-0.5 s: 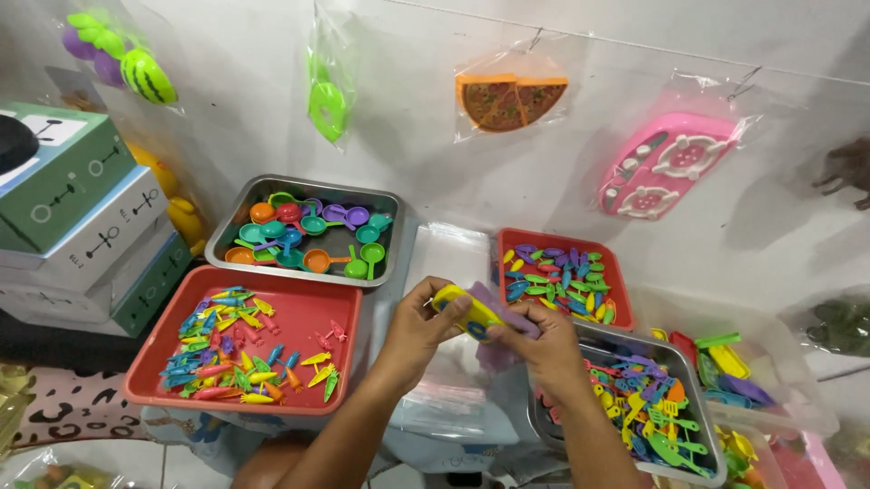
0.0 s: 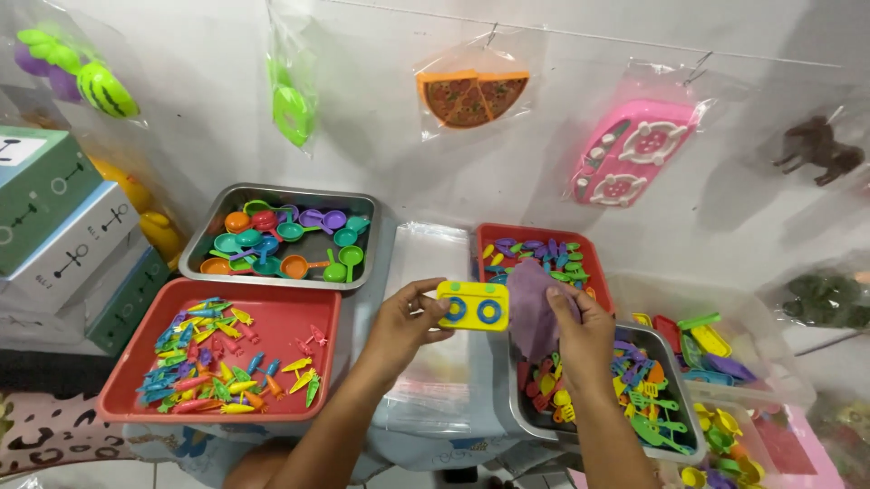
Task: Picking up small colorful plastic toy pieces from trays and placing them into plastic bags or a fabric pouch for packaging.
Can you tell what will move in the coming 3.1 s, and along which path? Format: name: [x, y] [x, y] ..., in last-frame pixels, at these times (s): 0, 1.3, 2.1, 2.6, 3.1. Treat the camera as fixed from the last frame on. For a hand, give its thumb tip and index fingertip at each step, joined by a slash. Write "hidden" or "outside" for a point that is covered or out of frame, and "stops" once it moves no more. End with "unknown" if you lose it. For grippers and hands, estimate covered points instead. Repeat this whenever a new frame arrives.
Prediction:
yellow toy stove with blue burners: [473, 306] [442, 331] stops
purple cloth: [536, 308] [500, 321] [435, 302] [402, 292] [418, 296]
right hand: [550, 289]/[548, 283] [510, 317]/[503, 299] [746, 433]/[747, 426] [665, 437]/[670, 434] [718, 430]/[727, 431]

